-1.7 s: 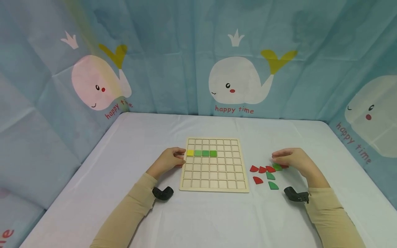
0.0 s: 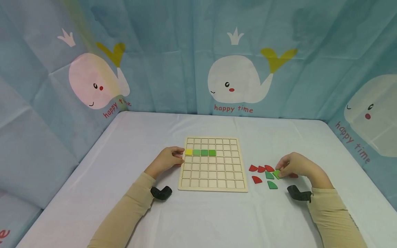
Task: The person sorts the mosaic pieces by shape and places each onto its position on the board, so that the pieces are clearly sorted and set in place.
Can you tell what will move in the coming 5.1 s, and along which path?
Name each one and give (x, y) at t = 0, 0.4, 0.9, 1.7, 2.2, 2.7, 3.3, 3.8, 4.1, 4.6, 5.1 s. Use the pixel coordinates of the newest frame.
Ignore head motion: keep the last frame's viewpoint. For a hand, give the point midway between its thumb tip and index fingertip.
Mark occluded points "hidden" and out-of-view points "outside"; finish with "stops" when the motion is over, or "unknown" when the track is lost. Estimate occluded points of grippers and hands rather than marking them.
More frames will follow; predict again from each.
green square tile: (277, 174) (276, 175) (270, 166) (246, 155) (233, 152) (225, 152) (220, 152) stops
right hand: (276, 176) (276, 176) (269, 165) (244, 154) (232, 150) (223, 149) (218, 151) (218, 152) (220, 149) (244, 142) (261, 145)

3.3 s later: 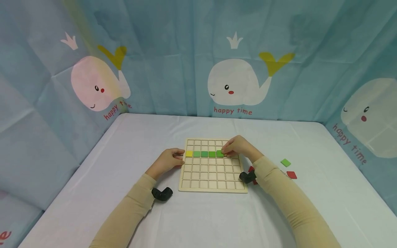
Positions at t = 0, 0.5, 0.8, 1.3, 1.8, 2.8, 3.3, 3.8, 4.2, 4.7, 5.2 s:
green square tile: (286, 163) (286, 163) (286, 163) (286, 163) (286, 163) (286, 163) (286, 162) (284, 162) (283, 162) (282, 160) (269, 156)
right hand: (218, 152) (217, 153) (220, 151) (243, 144) (260, 146) (289, 159) (287, 164) (285, 163) (283, 163) (283, 162) (270, 156)

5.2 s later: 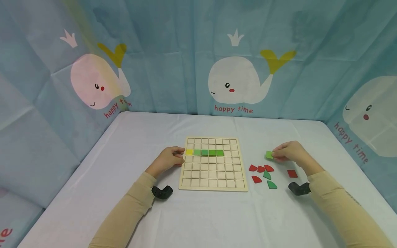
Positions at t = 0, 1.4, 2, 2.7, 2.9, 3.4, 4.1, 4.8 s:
green square tile: (269, 155) (234, 151) (229, 152) stops
right hand: (270, 155) (233, 149) (228, 151) (227, 152) (230, 150) (250, 150) (278, 156) (290, 166)

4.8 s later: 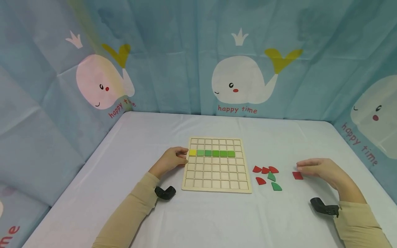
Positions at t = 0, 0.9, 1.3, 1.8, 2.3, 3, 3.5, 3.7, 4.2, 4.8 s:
red square tile: (298, 176) (296, 176) (294, 177) (295, 178) (282, 171) (253, 158) (242, 154) stops
right hand: (295, 168) (295, 175) (293, 178) (294, 179) (280, 170) (251, 158) (240, 151) stops

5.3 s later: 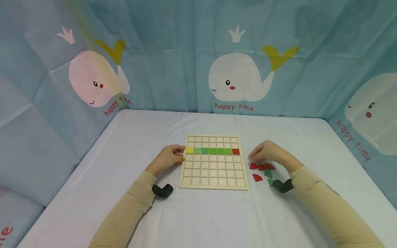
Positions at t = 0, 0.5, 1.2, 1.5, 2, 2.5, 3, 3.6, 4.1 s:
red quarter-circle tile: (254, 166) (253, 167) (254, 167) (244, 162) (221, 156) (209, 155) (197, 154) (190, 156) (189, 156)
right hand: (246, 161) (249, 167) (250, 167) (241, 162) (219, 156) (207, 155) (193, 154) (187, 155) (187, 157)

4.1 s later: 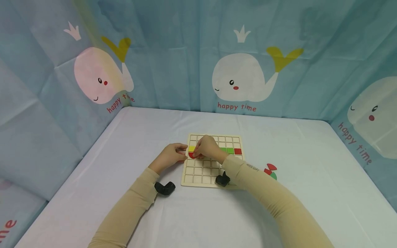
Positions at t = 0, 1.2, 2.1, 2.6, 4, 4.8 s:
red quarter-circle tile: (272, 167) (272, 167) (272, 167) (271, 167) (262, 160) (240, 154)
right hand: (189, 156) (237, 152) (266, 162) (267, 167) (257, 161) (237, 154)

